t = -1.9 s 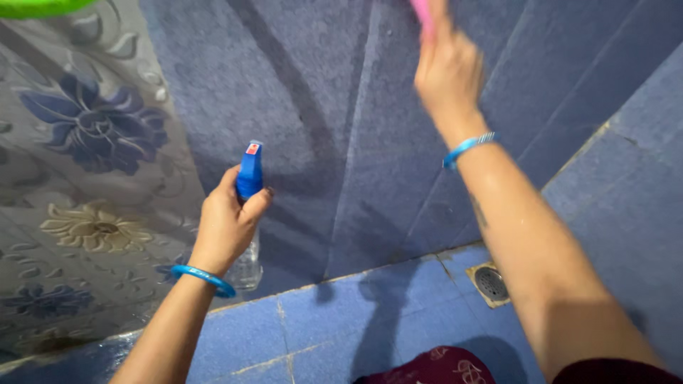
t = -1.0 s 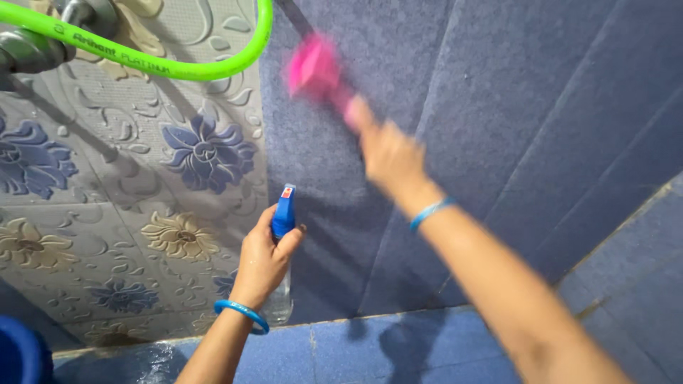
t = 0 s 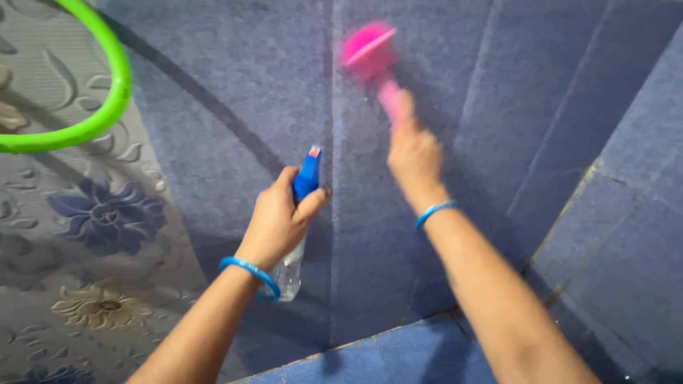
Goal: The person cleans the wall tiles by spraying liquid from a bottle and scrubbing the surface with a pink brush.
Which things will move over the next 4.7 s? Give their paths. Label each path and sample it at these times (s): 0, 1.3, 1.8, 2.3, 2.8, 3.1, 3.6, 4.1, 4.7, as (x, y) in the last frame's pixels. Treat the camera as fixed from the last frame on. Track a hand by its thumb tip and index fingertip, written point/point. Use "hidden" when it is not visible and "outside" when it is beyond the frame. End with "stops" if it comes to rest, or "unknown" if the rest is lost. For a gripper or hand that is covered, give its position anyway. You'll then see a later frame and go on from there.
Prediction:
clear spray bottle with blue nozzle: (298, 222) (366, 180) (328, 194) (237, 251) (203, 288) (189, 298) (196, 294) (177, 302) (173, 308)
pink scrub brush: (390, 94) (472, 95) (455, 162) (364, 229) (287, 160) (304, 163) (298, 237) (263, 130) (394, 100)
left hand: (325, 191)/(306, 177) (400, 149)/(374, 150) (359, 160)/(336, 158) (262, 214)/(244, 199) (211, 246)/(209, 257) (200, 256)/(197, 253) (207, 258)/(204, 257) (188, 260)/(185, 257) (187, 269)/(185, 268)
right hand: (398, 127)/(408, 95) (454, 126)/(474, 106) (439, 187)/(456, 173) (377, 235)/(372, 213) (305, 170)/(300, 146) (326, 176)/(323, 156) (309, 234)/(316, 219) (294, 153)/(302, 136) (398, 135)/(408, 119)

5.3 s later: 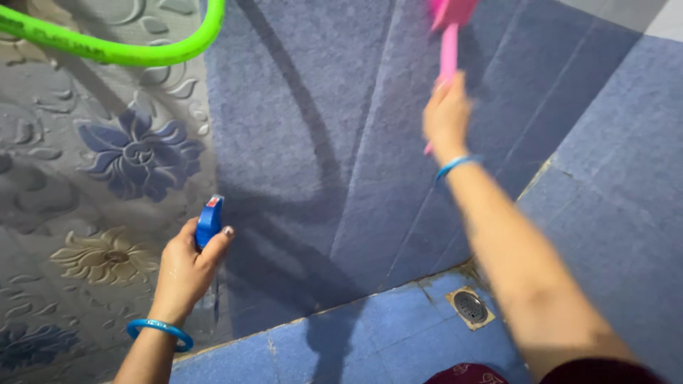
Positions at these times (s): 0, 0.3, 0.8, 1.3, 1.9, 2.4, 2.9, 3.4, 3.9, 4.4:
clear spray bottle with blue nozzle: (207, 265) (222, 269) (238, 282) (234, 278) (211, 250) (209, 239) (205, 247) (199, 260) (218, 106) (293, 35)
pink scrub brush: (448, 60) (391, 209) (427, 198) (491, 106) (359, 137) (313, 107) (299, 214) (326, 170) (415, 68) (443, 49)
left hand: (228, 231)/(215, 231) (244, 239)/(233, 235) (260, 254)/(250, 252) (252, 248)/(246, 251) (231, 212)/(225, 219) (226, 202)/(220, 209) (213, 219)/(203, 208) (194, 223)/(199, 219) (242, 46)/(242, 71) outside
right hand: (442, 84)/(442, 86) (388, 223)/(398, 213) (420, 189)/(416, 189) (477, 121)/(469, 124) (362, 164)/(371, 159) (324, 138)/(331, 115) (312, 214)/(314, 195) (342, 186)/(347, 169) (405, 100)/(410, 89) (436, 79)/(439, 73)

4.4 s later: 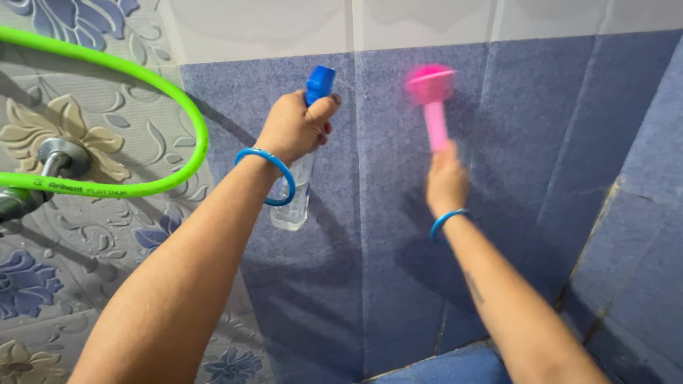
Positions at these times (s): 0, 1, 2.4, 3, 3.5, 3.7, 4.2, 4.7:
clear spray bottle with blue nozzle: (303, 149) (278, 151) (249, 235) (248, 306) (258, 289) (256, 300) (292, 290) (341, 239)
pink scrub brush: (437, 130) (337, 214) (316, 226) (305, 233) (339, 128) (334, 299) (392, 235) (443, 143)
left hand: (334, 99)/(328, 113) (307, 108)/(288, 110) (261, 200)/(252, 202) (254, 279)/(241, 261) (267, 259)/(258, 253) (266, 268)/(257, 263) (310, 258)/(297, 252) (356, 221)/(345, 214)
right hand: (435, 154)/(438, 148) (362, 225)/(341, 207) (335, 227)/(326, 221) (325, 243)/(310, 228) (356, 169)/(355, 151) (354, 294)/(323, 285) (403, 256)/(400, 231) (441, 179)/(452, 154)

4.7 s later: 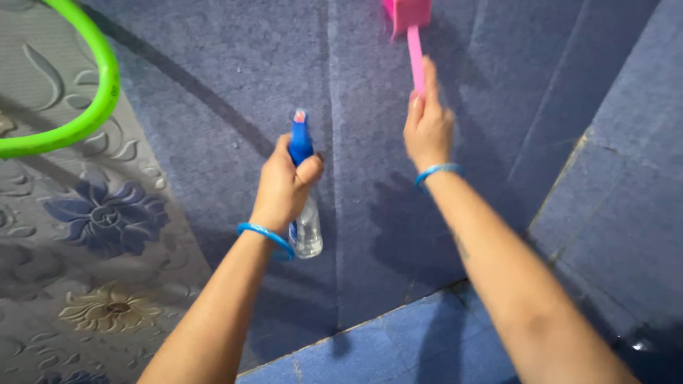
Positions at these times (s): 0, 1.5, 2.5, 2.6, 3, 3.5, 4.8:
clear spray bottle with blue nozzle: (303, 185) (274, 228) (228, 283) (229, 282) (219, 282) (209, 274) (205, 270)
pink scrub brush: (416, 62) (405, 178) (413, 49) (364, 71) (323, 142) (304, 243) (292, 205)
left hand: (319, 163)/(306, 155) (291, 193)/(276, 191) (240, 252)/(227, 243) (240, 250)/(226, 239) (229, 252)/(212, 238) (216, 256)/(194, 236) (212, 240)/(209, 236)
right hand: (414, 107)/(427, 75) (408, 192)/(413, 178) (401, 78)/(414, 45) (370, 108)/(380, 74) (349, 164)/(339, 139) (327, 240)/(304, 228) (320, 213)/(305, 192)

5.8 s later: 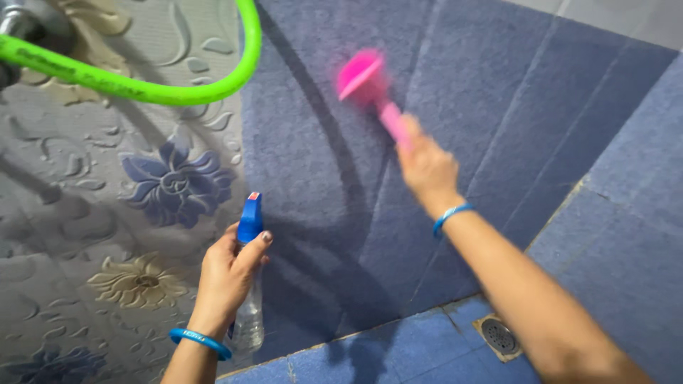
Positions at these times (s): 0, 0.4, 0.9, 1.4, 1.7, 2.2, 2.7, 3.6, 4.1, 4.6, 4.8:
clear spray bottle with blue nozzle: (249, 269) (269, 276) (294, 278) (318, 284) (313, 281) (353, 246) (395, 183) (391, 151) (282, 182) (269, 207) (269, 215)
pink scrub brush: (392, 119) (348, 262) (420, 211) (467, 196) (446, 236) (445, 262) (462, 239) (456, 182) (453, 182) (478, 147) (419, 141)
left hand: (268, 235)/(261, 227) (289, 246)/(282, 235) (315, 251)/(307, 238) (337, 261)/(327, 246) (334, 256)/(325, 243) (385, 226)/(362, 212) (436, 168)/(408, 156) (438, 134)/(408, 121) (326, 146)/(299, 146) (305, 171)/(280, 173) (302, 176)/(280, 175)
right hand: (395, 153)/(403, 137) (370, 259)/(356, 240) (415, 235)/(428, 216) (446, 215)/(456, 207) (431, 239)/(436, 234) (439, 251)/(440, 251) (451, 232)/(448, 233) (441, 201)/(440, 197) (437, 193)/(436, 191) (459, 162)/(459, 162) (418, 175)/(423, 166)

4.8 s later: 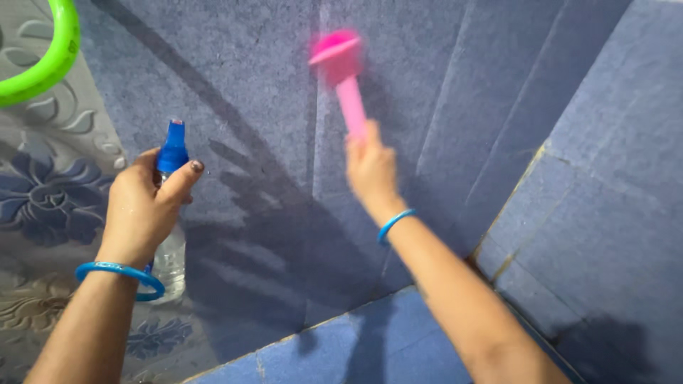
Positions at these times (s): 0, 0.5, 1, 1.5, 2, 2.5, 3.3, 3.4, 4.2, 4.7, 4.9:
clear spray bottle with blue nozzle: (169, 210) (156, 238) (152, 273) (149, 290) (155, 294) (146, 288) (182, 287) (188, 290) (261, 248) (278, 233) (322, 188)
pink scrub brush: (351, 105) (375, 69) (298, 126) (262, 242) (255, 253) (268, 125) (326, 236) (330, 214) (349, 76) (333, 200) (419, 95)
left hand: (198, 162)/(181, 163) (183, 195)/(163, 192) (174, 232)/(152, 214) (166, 253)/(154, 250) (173, 260)/(158, 258) (164, 254)/(157, 248) (202, 260)/(195, 246) (207, 260)/(197, 245) (283, 219)/(272, 206) (308, 202)/(294, 191) (354, 164)/(333, 152)
right hand: (355, 143)/(361, 132) (362, 113)/(369, 108) (306, 157)/(313, 138) (281, 246)/(280, 229) (269, 253)/(266, 237) (279, 160)/(286, 148) (335, 235)/(338, 222) (345, 216)/(347, 203) (345, 119)/(352, 111) (350, 222)/(352, 200) (404, 129)/(403, 132)

